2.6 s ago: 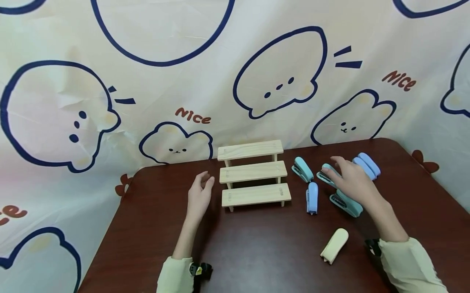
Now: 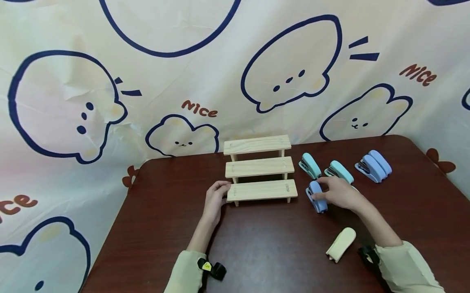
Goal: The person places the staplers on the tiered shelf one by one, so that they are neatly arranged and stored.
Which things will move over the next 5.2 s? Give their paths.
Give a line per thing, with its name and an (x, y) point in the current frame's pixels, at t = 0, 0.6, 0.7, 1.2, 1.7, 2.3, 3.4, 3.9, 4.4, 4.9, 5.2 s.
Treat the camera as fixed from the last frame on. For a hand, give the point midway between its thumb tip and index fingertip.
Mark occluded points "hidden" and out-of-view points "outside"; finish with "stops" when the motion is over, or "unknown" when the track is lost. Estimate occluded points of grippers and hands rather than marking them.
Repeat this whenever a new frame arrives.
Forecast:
light blue stapler: (316, 197) (316, 197) (316, 197) (315, 192) (320, 183) (330, 162) (324, 139) (321, 132) (303, 134) (292, 140) (285, 138)
right hand: (309, 189) (307, 192) (307, 192) (311, 186) (318, 176) (330, 152) (328, 130) (324, 123) (305, 128) (292, 132) (285, 129)

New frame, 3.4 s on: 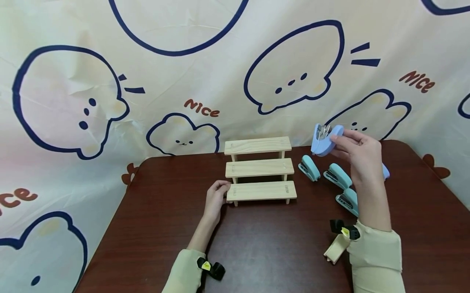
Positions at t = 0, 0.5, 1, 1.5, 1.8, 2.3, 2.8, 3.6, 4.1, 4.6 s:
light blue stapler: (325, 141) (322, 134) (304, 136) (293, 141) (286, 139) (285, 136) (282, 136) (279, 136) stops
right hand: (329, 132) (325, 125) (306, 130) (293, 134) (286, 131) (282, 128) (278, 130) (274, 132) stops

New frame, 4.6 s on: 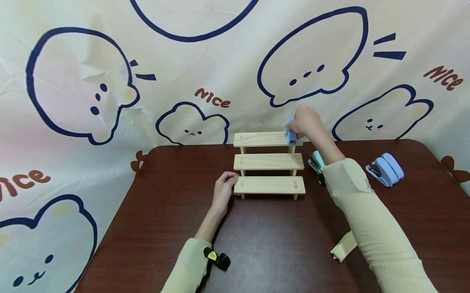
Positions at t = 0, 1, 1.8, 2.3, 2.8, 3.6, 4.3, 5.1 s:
cream stapler: (344, 247) (344, 247) (344, 247) (344, 247) (349, 249) (343, 256) stops
right hand: (287, 128) (286, 127) (286, 124) (301, 130) (326, 148) (314, 163) (312, 166) (312, 169)

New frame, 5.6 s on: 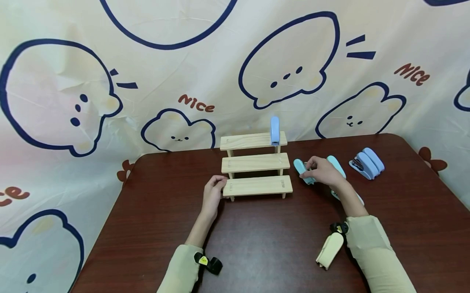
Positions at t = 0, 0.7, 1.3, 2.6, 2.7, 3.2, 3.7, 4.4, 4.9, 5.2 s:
mint green stapler: (303, 171) (305, 158) (306, 154) (288, 139) (287, 138) (285, 140) (291, 134) (269, 132) (255, 128) (251, 130)
right hand: (298, 172) (300, 155) (302, 147) (284, 129) (286, 126) (283, 131) (293, 123) (269, 126) (251, 123) (247, 125)

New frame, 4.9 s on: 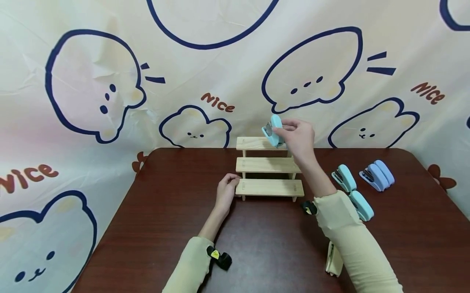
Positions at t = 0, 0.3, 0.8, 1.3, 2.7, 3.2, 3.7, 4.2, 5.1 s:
right hand: (271, 125) (266, 127) (265, 130) (264, 132) (304, 143) (336, 146) (344, 150) (346, 158) (343, 170)

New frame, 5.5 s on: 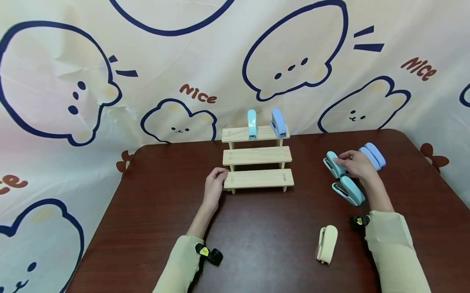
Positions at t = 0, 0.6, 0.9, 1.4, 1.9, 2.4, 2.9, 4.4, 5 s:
mint green stapler: (334, 164) (334, 166) (335, 165) (337, 166) (338, 165) (347, 151) (361, 136) (329, 116) (319, 118)
right hand: (332, 158) (332, 160) (333, 159) (331, 166) (333, 169) (338, 151) (352, 134) (327, 110) (314, 115)

